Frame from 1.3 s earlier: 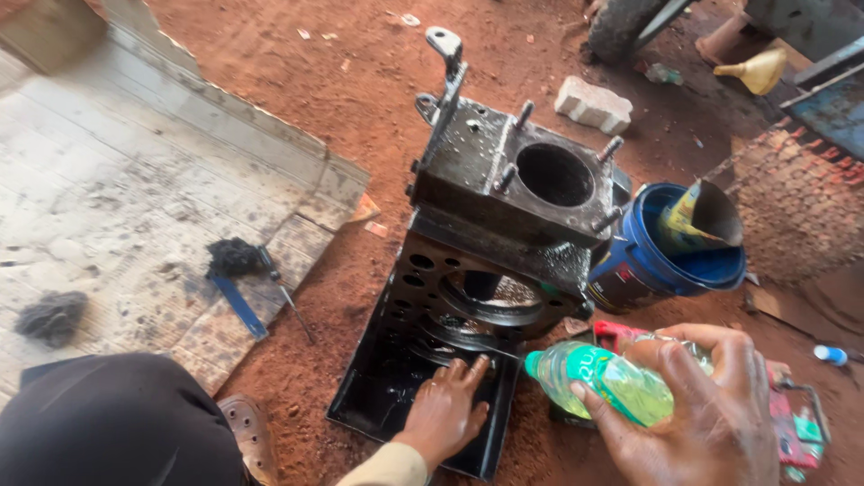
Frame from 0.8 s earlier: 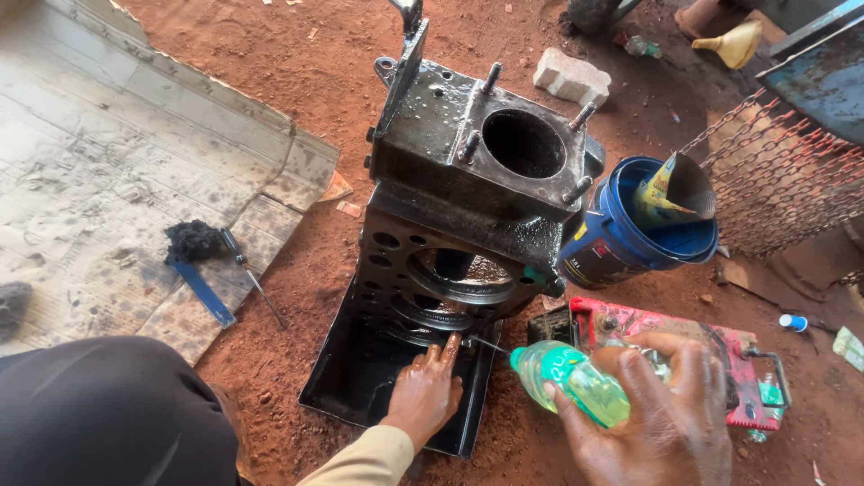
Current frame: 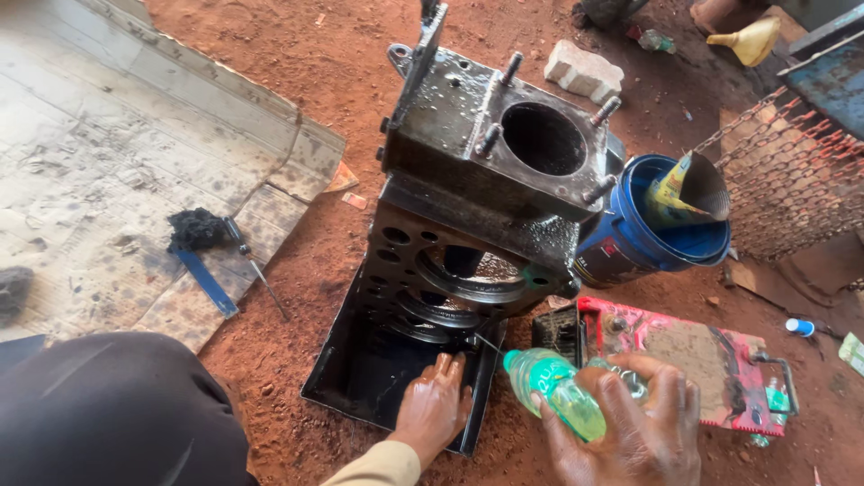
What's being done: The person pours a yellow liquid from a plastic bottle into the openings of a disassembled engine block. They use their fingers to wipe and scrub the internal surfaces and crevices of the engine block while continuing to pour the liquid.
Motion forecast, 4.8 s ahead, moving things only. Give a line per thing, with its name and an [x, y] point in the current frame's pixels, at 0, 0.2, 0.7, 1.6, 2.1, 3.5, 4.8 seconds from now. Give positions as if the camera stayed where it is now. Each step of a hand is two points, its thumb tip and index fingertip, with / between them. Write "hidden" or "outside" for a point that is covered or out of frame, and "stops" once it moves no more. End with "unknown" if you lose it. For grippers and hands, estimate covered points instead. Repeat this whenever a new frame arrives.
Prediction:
plastic bottle with green label: [567, 392] [558, 392] [542, 389] [520, 377] [526, 383] [517, 368] [457, 370]
left hand: [463, 390]/[453, 354] [464, 392]/[449, 339] [459, 400]/[450, 340] [470, 349]/[464, 333] [464, 349]/[460, 328] [469, 366]/[451, 323] [404, 352]/[389, 331]
right hand: [548, 403]/[583, 371] [544, 410]/[575, 390] [524, 401]/[557, 383] [509, 393]/[541, 371] [520, 399]/[554, 376] [508, 394]/[529, 371] [447, 393]/[467, 370]

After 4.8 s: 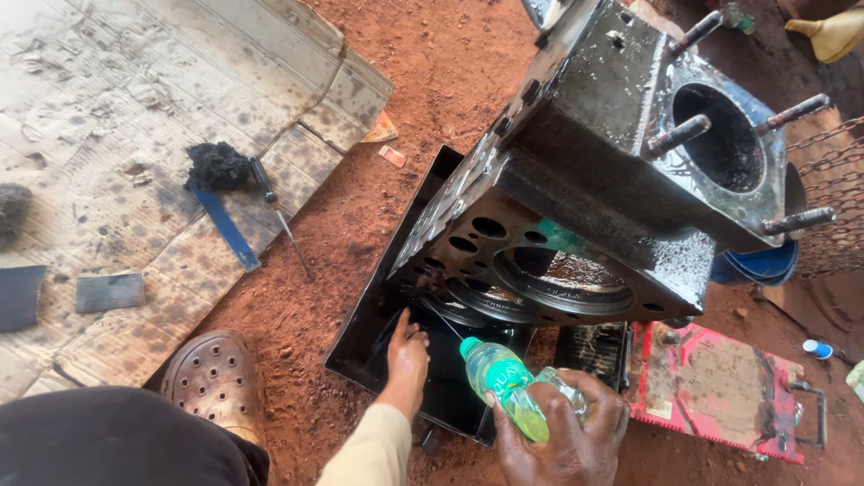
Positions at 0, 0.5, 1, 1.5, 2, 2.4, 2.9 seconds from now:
plastic bottle with green label: [516, 389] [505, 384] [498, 377] [499, 378] [495, 375] [502, 377] [535, 373]
left hand: [423, 336]/[407, 310] [420, 314]/[413, 295] [421, 319]/[400, 288] [407, 310]/[406, 288] [420, 327]/[410, 285] [428, 312]/[416, 287] [446, 311]/[429, 269]
right hand: [499, 411]/[532, 393] [492, 407]/[525, 388] [483, 403]/[515, 386] [485, 404]/[519, 382] [487, 406]/[517, 388] [490, 404]/[523, 387] [521, 400]/[562, 386]

